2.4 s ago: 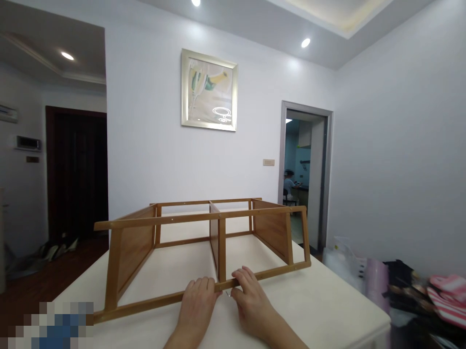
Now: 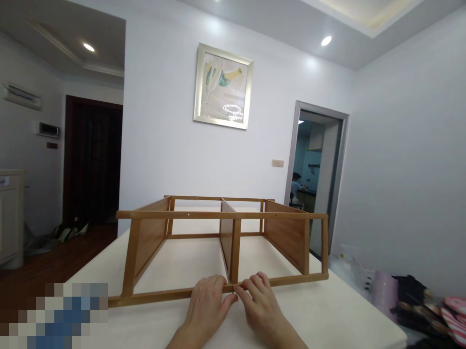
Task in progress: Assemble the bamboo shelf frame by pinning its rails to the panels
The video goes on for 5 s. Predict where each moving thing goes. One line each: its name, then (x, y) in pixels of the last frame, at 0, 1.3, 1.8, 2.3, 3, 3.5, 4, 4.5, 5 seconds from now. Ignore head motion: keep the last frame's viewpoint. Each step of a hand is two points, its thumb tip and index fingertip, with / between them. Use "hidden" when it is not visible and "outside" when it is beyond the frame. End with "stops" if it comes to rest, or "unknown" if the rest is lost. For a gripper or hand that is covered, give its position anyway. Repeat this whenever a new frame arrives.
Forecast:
three-tier bamboo shelf: (229, 242) (229, 241) (224, 244) (219, 248) (215, 248) (213, 248) (214, 240) stops
small metal hex key: (234, 293) (233, 290) (240, 291) (267, 288) (299, 285) (296, 284) (300, 291) stops
left hand: (229, 291)/(225, 288) (224, 286)/(226, 286) (216, 292)/(218, 292) (204, 292)/(208, 295) (267, 305)/(268, 300) (269, 288)/(273, 294) (270, 283)/(274, 286) stops
right hand: (245, 293)/(235, 289) (245, 295)/(236, 295) (250, 291)/(244, 295) (304, 288)/(300, 291) (302, 286)/(302, 294) (305, 290)/(300, 294) (311, 299)/(299, 290) stops

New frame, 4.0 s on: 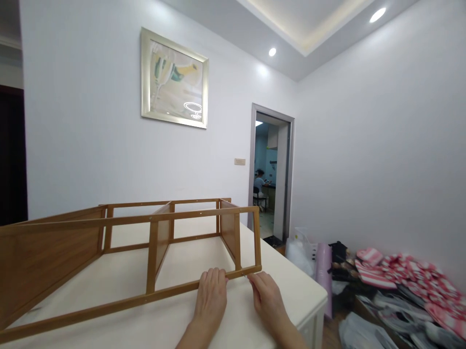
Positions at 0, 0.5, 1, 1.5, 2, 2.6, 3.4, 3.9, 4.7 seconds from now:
small metal hex key: (248, 276) (247, 277) (246, 276) (246, 277) (247, 280) (249, 280) (252, 264) (250, 277) (245, 279)
right hand: (256, 281)/(246, 276) (256, 279)/(246, 278) (257, 278)/(245, 276) (257, 279)/(246, 277) (253, 281)/(248, 282) (243, 281)/(244, 276) (247, 263)/(248, 281) (254, 271)/(254, 277) (247, 281)/(249, 281)

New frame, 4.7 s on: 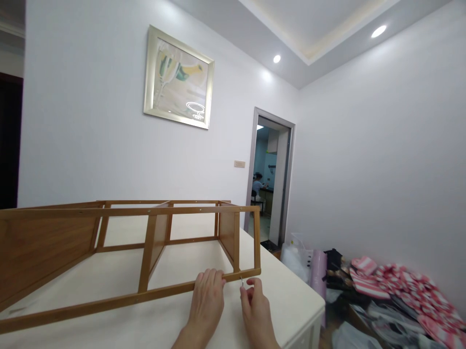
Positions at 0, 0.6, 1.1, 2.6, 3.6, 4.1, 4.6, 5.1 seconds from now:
three-tier bamboo shelf: (154, 242) (156, 243) (155, 248) (169, 248) (169, 249) (190, 246) (196, 235) (202, 230)
left hand: (219, 277)/(224, 279) (219, 277)/(225, 280) (217, 283)/(224, 286) (217, 290)/(226, 294) unknown
right hand: (243, 285)/(245, 285) (242, 282)/(240, 290) (261, 271)/(259, 274) (266, 249)/(266, 254) (268, 274)/(269, 275) (216, 249)/(209, 261) (214, 219)/(219, 232) (214, 222)/(222, 227)

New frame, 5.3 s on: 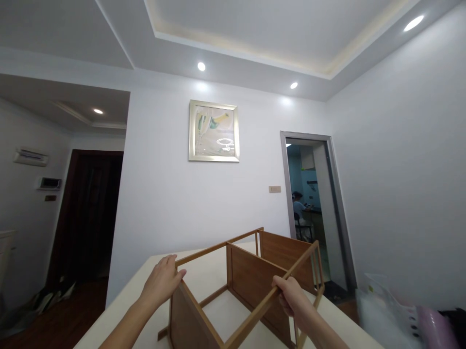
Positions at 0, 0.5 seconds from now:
three-tier bamboo shelf: (255, 289) (236, 278)
left hand: (181, 269)/(176, 257) (176, 278)/(168, 292)
right hand: (273, 281)/(280, 286) (273, 263)/(278, 267)

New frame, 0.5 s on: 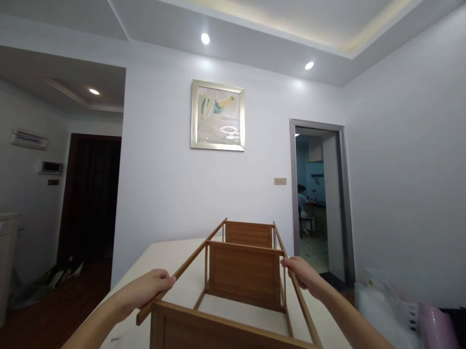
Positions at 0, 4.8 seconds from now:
three-tier bamboo shelf: (242, 276) (235, 241)
left hand: (176, 274)/(168, 288) outside
right hand: (282, 261)/(288, 266) (292, 320)/(292, 330)

